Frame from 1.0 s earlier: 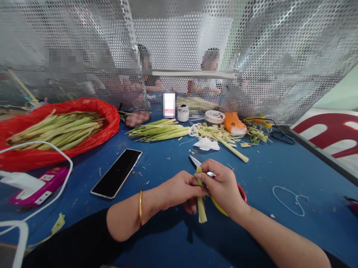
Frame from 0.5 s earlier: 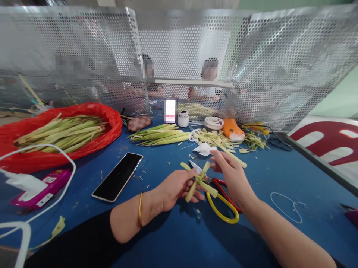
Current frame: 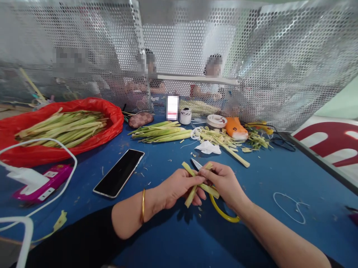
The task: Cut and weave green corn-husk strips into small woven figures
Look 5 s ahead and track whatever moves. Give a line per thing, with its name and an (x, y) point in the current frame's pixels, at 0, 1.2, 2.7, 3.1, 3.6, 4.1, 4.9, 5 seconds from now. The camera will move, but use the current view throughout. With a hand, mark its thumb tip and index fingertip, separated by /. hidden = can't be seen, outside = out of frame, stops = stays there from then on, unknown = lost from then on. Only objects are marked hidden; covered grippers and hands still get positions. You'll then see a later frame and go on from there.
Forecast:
woven green husk cross: (199, 182) (188, 158) (192, 162) (195, 165) (199, 181) (201, 193) (193, 165) (192, 164)
left hand: (209, 176)/(207, 185) (192, 155)/(194, 155) (201, 165)/(200, 161) (206, 167)/(202, 166) (209, 181)/(205, 184) (216, 191)/(206, 199) (201, 168)/(199, 166) (200, 168)/(199, 166)
right hand: (199, 169)/(203, 177) (207, 161)/(208, 168) (198, 171)/(204, 183) (198, 176)/(203, 191) (205, 169)/(206, 167) (204, 174)/(206, 181) (198, 174)/(207, 185) (198, 176)/(204, 188)

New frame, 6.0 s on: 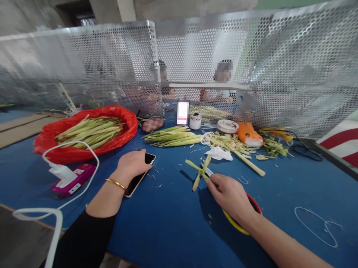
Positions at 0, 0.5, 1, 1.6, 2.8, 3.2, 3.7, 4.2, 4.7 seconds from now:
woven green husk cross: (201, 172) (201, 171) (201, 172) (202, 171) (202, 170) (207, 184) (210, 190) (214, 200) (209, 193)
left hand: (151, 164)/(146, 156) (149, 164)/(146, 155) (148, 164)/(146, 155) (152, 162)/(146, 152) (206, 171)/(205, 169) (216, 176)/(214, 185) (217, 188)/(217, 193) (225, 199)/(218, 205) (152, 165)/(145, 158)
right hand: (208, 179)/(218, 191) (208, 179)/(218, 191) (207, 179)/(217, 191) (207, 179)/(218, 190) (204, 182)/(207, 195) (211, 169)/(214, 176) (211, 171)/(215, 181) (209, 177)/(210, 186) (208, 174)/(214, 184)

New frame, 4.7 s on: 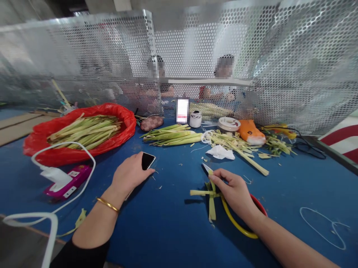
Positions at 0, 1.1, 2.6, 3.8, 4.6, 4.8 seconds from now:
woven green husk cross: (211, 195) (212, 194) (214, 202) (202, 171) (211, 186) (210, 174)
left hand: (152, 166)/(144, 158) (147, 165)/(142, 155) (226, 197)/(220, 209) (208, 171)/(208, 171) (221, 184)/(220, 191) (216, 173)/(216, 174)
right hand: (210, 175)/(217, 185) (211, 174)/(216, 184) (214, 180)/(217, 188) (206, 185)/(216, 200) (215, 170)/(219, 178) (223, 162)/(220, 164)

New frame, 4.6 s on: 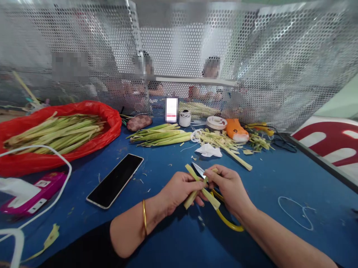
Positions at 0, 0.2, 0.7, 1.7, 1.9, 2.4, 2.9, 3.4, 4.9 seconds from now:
woven green husk cross: (200, 186) (200, 174) (195, 169) (186, 158) (190, 158) (183, 158) stops
wide pale corn husk: (238, 159) (238, 159) (238, 159) (242, 156) (245, 149) (220, 161) (221, 167) stops
left hand: (210, 183)/(210, 190) (205, 173)/(205, 174) (202, 171)/(198, 167) (185, 174)/(185, 151) (199, 162)/(200, 155) (224, 163)/(219, 167) (228, 164)/(221, 166) (231, 168)/(220, 165) (215, 157)/(210, 158)
right hand: (204, 170)/(208, 177) (212, 161)/(209, 163) (191, 186)/(196, 197) (242, 157)/(245, 164) (244, 153)/(243, 160) (223, 167)/(227, 176) (226, 171)/(222, 170) (224, 169)/(218, 168) (227, 165)/(230, 170)

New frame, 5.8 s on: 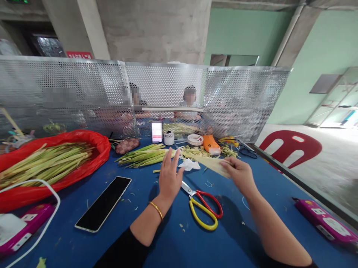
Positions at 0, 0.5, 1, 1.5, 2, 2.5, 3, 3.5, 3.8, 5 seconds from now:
wide pale corn husk: (213, 165) (187, 169) (174, 166) (171, 158) (196, 160) (192, 163) (172, 154) (169, 154) (177, 160) (181, 200)
red and yellow scissors: (198, 200) (198, 200) (199, 195) (211, 183) (216, 178) (219, 173) (217, 180) (209, 184) (213, 181) (212, 179)
left hand: (182, 167)/(181, 151) (187, 174)/(185, 178) (179, 167)/(178, 166) (174, 162)/(173, 165) (197, 165)/(195, 169) (198, 163)/(196, 165) (174, 149)/(171, 150) (169, 150)/(168, 151) (183, 157)/(180, 155) (185, 191)/(185, 190)
right hand: (222, 163)/(222, 166) (212, 182)/(209, 178) (212, 201)/(201, 187) (206, 192)/(203, 177) (205, 181)/(205, 175) (208, 174)/(209, 172) (222, 166)/(202, 173) (209, 180)/(199, 182) (208, 174)/(203, 178) (181, 184)/(182, 188)

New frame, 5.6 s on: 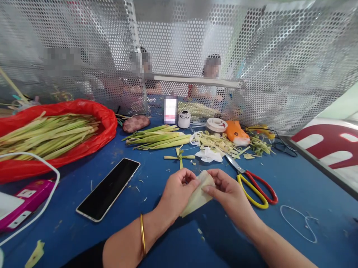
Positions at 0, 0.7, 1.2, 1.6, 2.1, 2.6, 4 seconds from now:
wide pale corn husk: (199, 194) (203, 194) (226, 173) (239, 166) (225, 195) (206, 179) (206, 178)
thin pale husk strip: hidden hidden (192, 179) (188, 191) hidden hidden hidden
left hand: (201, 181)/(196, 181) (201, 179)/(197, 183) (187, 168)/(184, 174) (197, 180)/(194, 183) (211, 193)/(215, 170) (204, 179)/(200, 183) (201, 178)/(200, 181)
right hand: (203, 185)/(205, 177) (208, 177)/(209, 184) (235, 162)/(236, 165) (250, 156)/(250, 159) (229, 175)/(229, 181) (215, 174)/(214, 158) (215, 172)/(215, 175)

